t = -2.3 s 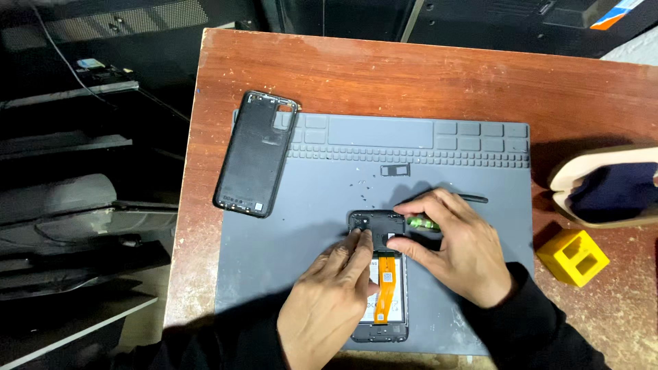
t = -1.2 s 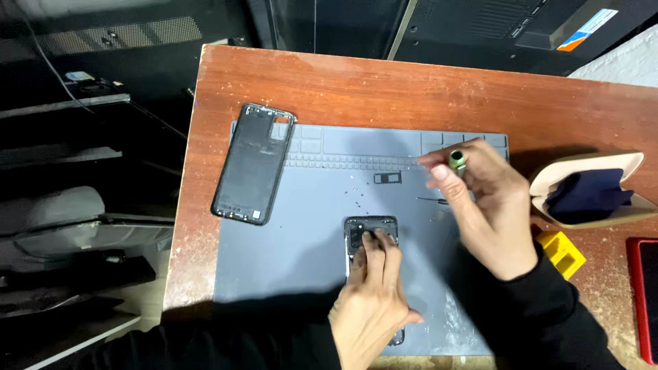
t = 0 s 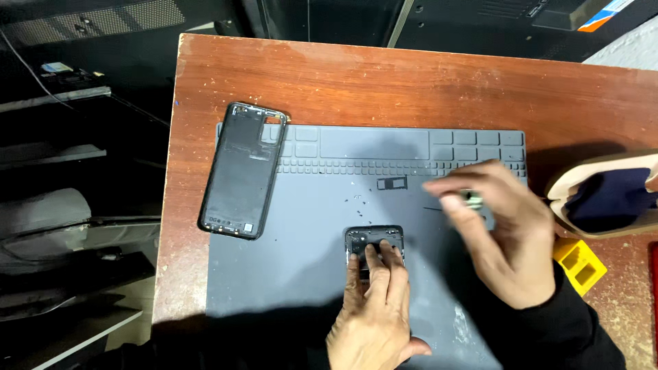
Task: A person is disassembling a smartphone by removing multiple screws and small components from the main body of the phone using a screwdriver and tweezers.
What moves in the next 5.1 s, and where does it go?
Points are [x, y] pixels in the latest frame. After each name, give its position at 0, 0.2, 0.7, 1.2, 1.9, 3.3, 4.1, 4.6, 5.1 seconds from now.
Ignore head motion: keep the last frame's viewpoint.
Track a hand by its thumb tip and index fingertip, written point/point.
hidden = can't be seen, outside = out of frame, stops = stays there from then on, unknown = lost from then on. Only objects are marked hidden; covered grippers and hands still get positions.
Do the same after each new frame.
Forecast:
green precision screwdriver: [470, 199] [492, 200] [431, 195] [422, 197] [446, 190] [443, 189] [449, 192] [432, 185] [432, 185]
small black screwdriver: [434, 210] [434, 210] hidden hidden hidden hidden hidden [468, 207] [452, 203]
left hand: [428, 350]/[396, 249] [427, 344]/[396, 249] [421, 338]/[396, 249] [419, 337]/[398, 249] [415, 335]/[389, 264] [412, 336]/[392, 258] [412, 322]/[394, 266] [410, 316]/[394, 255] [409, 310]/[397, 261]
right hand: [446, 196]/[431, 188] [513, 195]/[473, 187] [425, 198]/[420, 200] [423, 197]/[414, 201] [441, 180]/[441, 192] [430, 181]/[439, 194] [433, 187]/[452, 209] [460, 230]/[470, 206] [451, 222]/[447, 201]

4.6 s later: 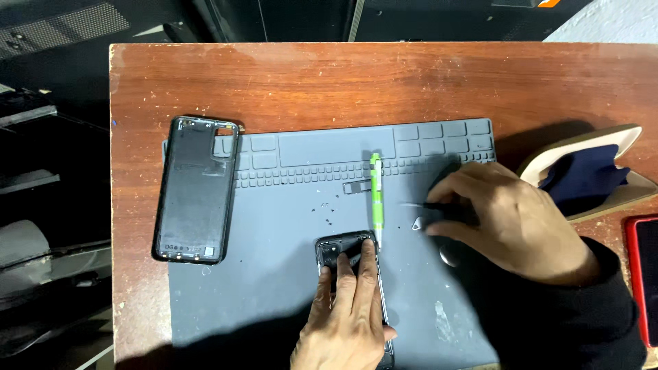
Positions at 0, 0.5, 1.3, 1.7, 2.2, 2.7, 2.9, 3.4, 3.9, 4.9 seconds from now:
small black screwdriver: [436, 207] [414, 210] [406, 231] [406, 231] [384, 237] [393, 239] [381, 244] [391, 237] [391, 241] [368, 241]
left hand: [390, 322]/[366, 263] [388, 317]/[370, 269] [384, 307]/[367, 263] [381, 306]/[364, 264] [389, 307]/[364, 266] [380, 311]/[365, 266] [386, 313]/[366, 263] [386, 314]/[367, 260] [378, 309]/[365, 259] [368, 306]/[365, 259]
right hand: [431, 230]/[439, 204] [416, 228]/[410, 205] [389, 239]/[383, 231] [390, 239]/[384, 231] [370, 247]/[396, 244] [359, 238]/[390, 240] [362, 255]/[360, 242] [364, 239]/[377, 238] [360, 253]/[373, 242] [371, 248]/[377, 242]

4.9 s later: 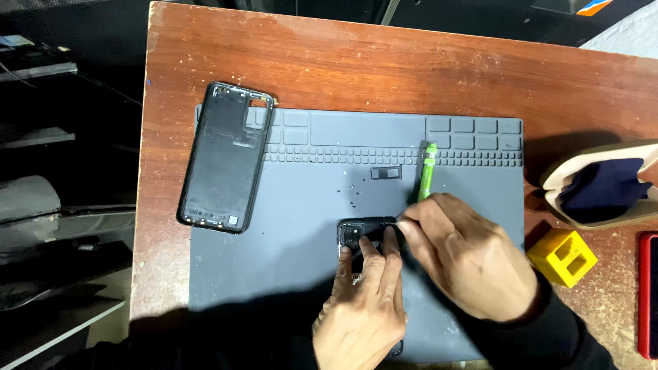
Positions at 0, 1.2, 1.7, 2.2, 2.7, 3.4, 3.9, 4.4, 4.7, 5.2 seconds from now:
green precision screwdriver: [427, 177] [427, 177] [442, 187] [444, 175] [420, 174] [433, 178] [426, 181] [427, 183] [430, 183] [434, 181]
small black screwdriver: [401, 223] [407, 204] [400, 216] stops
left hand: [392, 287]/[391, 242] [392, 288]/[390, 246] [391, 292]/[390, 243] [391, 284]/[391, 238] [391, 282]/[391, 242] [392, 292]/[391, 240] [393, 293]/[389, 244] [397, 295]/[389, 246] [403, 300]/[391, 244] [406, 300]/[389, 252]
right hand: [404, 230]/[409, 225] [412, 230]/[390, 201] [416, 201]/[445, 193] [442, 192]/[444, 169] [416, 187]/[414, 175] [425, 181]/[429, 183] [420, 183]/[429, 189] [423, 185]/[422, 187] [424, 184]/[422, 189] [423, 184]/[430, 185]

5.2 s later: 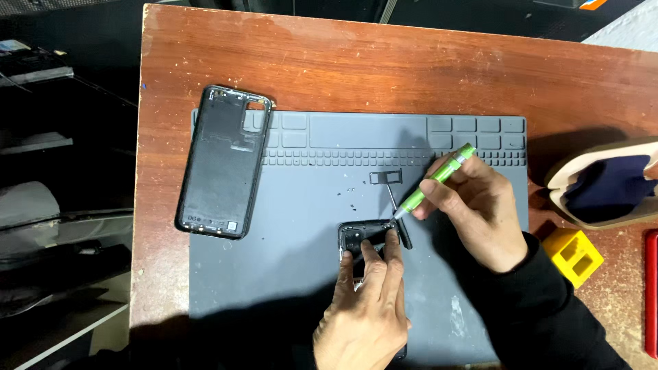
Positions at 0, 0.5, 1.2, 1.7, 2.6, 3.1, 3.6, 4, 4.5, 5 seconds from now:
green precision screwdriver: [433, 184] [432, 187] [431, 188] [433, 188] [440, 169] stops
small black screwdriver: [401, 221] [401, 221] [401, 221] [401, 221] [402, 216] [410, 217] [429, 209] [417, 219] [416, 219] [411, 221]
left hand: [407, 303]/[389, 255] [408, 304]/[390, 251] [396, 298]/[387, 250] [404, 312]/[389, 243] [403, 317]/[388, 247] [404, 310]/[389, 247] [405, 307]/[388, 246] [404, 308]/[388, 244] [400, 303]/[387, 246] [396, 300]/[387, 244]
right hand: [423, 186]/[429, 186] [424, 190]/[433, 192] [421, 195]/[430, 195] [421, 196]/[431, 192] [399, 225]/[413, 207] [418, 234]/[411, 213] [420, 217]/[420, 201] [412, 220]/[402, 220] [410, 222]/[398, 221] [397, 233]/[399, 220]

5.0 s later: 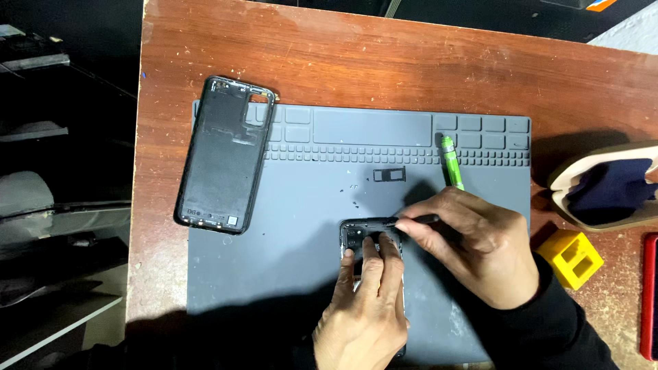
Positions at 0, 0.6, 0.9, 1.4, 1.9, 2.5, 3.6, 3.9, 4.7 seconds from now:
small black screwdriver: [418, 220] [416, 208] [415, 207] [418, 200] [417, 217] [415, 226] [412, 226] [398, 225] [409, 218]
left hand: [398, 299]/[390, 243] [397, 295]/[389, 245] [394, 293]/[390, 244] [396, 292]/[389, 246] [393, 294]/[388, 250] [391, 292]/[391, 245] [393, 291]/[391, 252] [392, 292]/[388, 256] [393, 292]/[388, 250]
right hand: [402, 232]/[404, 219] [401, 217]/[407, 213] [391, 218]/[406, 215] [393, 208]/[416, 200] [392, 227]/[407, 220] [410, 230]/[401, 221] [390, 236]/[394, 225] [388, 234]/[394, 230] [398, 231]/[403, 215]

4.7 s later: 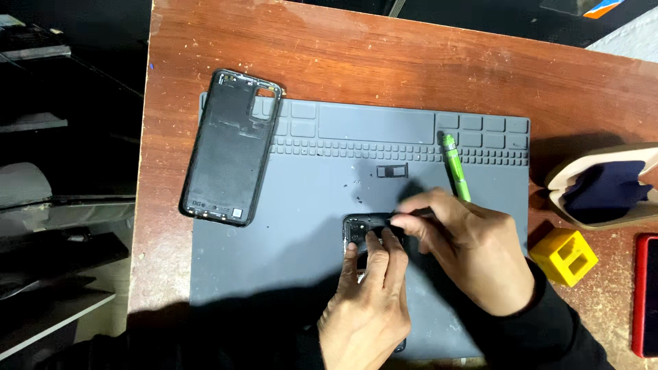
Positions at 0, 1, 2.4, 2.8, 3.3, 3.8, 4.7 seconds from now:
small black screwdriver: [413, 214] [420, 222] [420, 216] [411, 222] [415, 213] [409, 222] [434, 181]
right hand: [402, 226]/[408, 211] [410, 233]/[405, 215] [391, 224]/[403, 214] [391, 228]/[396, 222] [409, 217]/[414, 206] [403, 228]/[403, 220] [412, 193]/[443, 198]

